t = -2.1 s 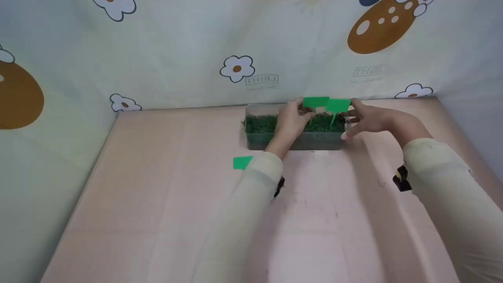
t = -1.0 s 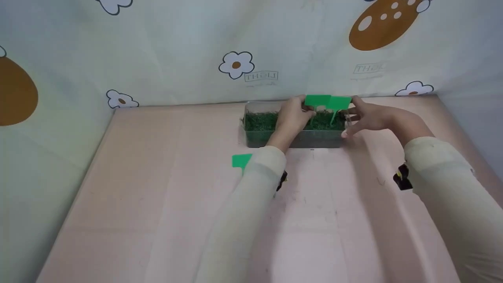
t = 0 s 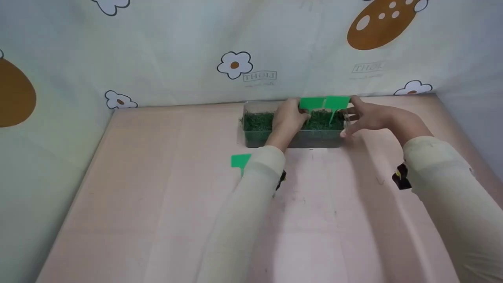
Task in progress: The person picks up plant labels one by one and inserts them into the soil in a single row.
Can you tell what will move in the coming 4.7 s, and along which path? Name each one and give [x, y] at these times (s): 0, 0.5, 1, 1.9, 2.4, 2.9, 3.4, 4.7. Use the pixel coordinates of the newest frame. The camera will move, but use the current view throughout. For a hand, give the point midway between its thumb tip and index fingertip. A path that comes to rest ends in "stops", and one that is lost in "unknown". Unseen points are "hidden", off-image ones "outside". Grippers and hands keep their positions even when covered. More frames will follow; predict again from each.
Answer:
left hand: [305, 116] [304, 115] [305, 117] [300, 117] [295, 112] [289, 113] [287, 112] [286, 132]

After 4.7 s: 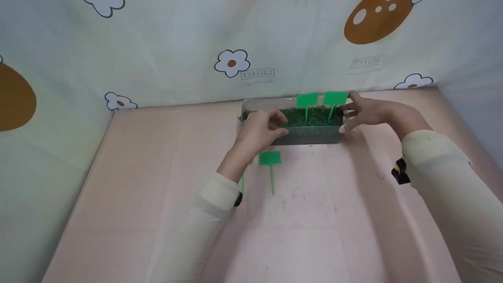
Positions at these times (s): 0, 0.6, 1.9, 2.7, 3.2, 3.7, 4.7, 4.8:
green T-shaped plant label: [270, 160] [270, 160] [270, 160] [281, 162] [285, 146] [279, 125] [278, 106] [277, 104]
left hand: [284, 130] [278, 153] [259, 175] [264, 177] [276, 167] [275, 147] [276, 126] [274, 124]

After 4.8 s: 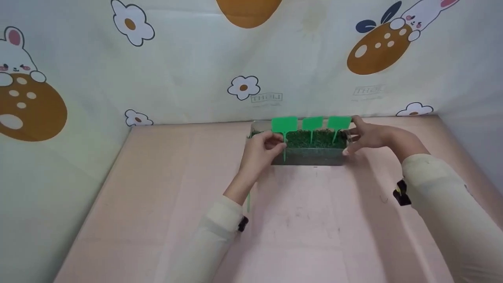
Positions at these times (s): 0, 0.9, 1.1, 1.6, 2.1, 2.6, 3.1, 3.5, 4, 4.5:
green T-shaped plant label: [284, 127] [286, 117] [286, 115] [289, 114] [291, 117] [291, 120] [292, 120] [292, 123] stops
left hand: [281, 144] [285, 134] [285, 132] [288, 130] [289, 132] [287, 134] [288, 134] [287, 136] [286, 138] [283, 140]

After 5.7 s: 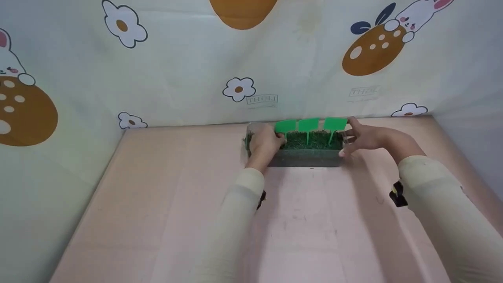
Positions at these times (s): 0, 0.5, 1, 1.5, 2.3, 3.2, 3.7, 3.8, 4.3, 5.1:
green T-shaped plant label: [245, 182] [245, 182] [245, 182] [245, 182] [245, 182] [245, 182] [245, 182] [245, 182] [245, 183] [257, 182]
left hand: [276, 142] [281, 142] [278, 136] [275, 136] [267, 133] [254, 146] [250, 171] [249, 173] [240, 191] [240, 196]

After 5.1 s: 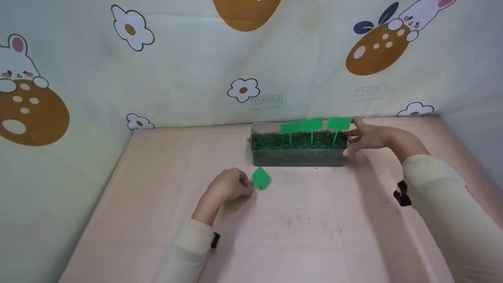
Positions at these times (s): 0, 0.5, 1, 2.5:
green T-shaped plant label: [260, 180] [250, 140] [260, 115] [266, 130]
left hand: [244, 195] [249, 156] [261, 128] [261, 136]

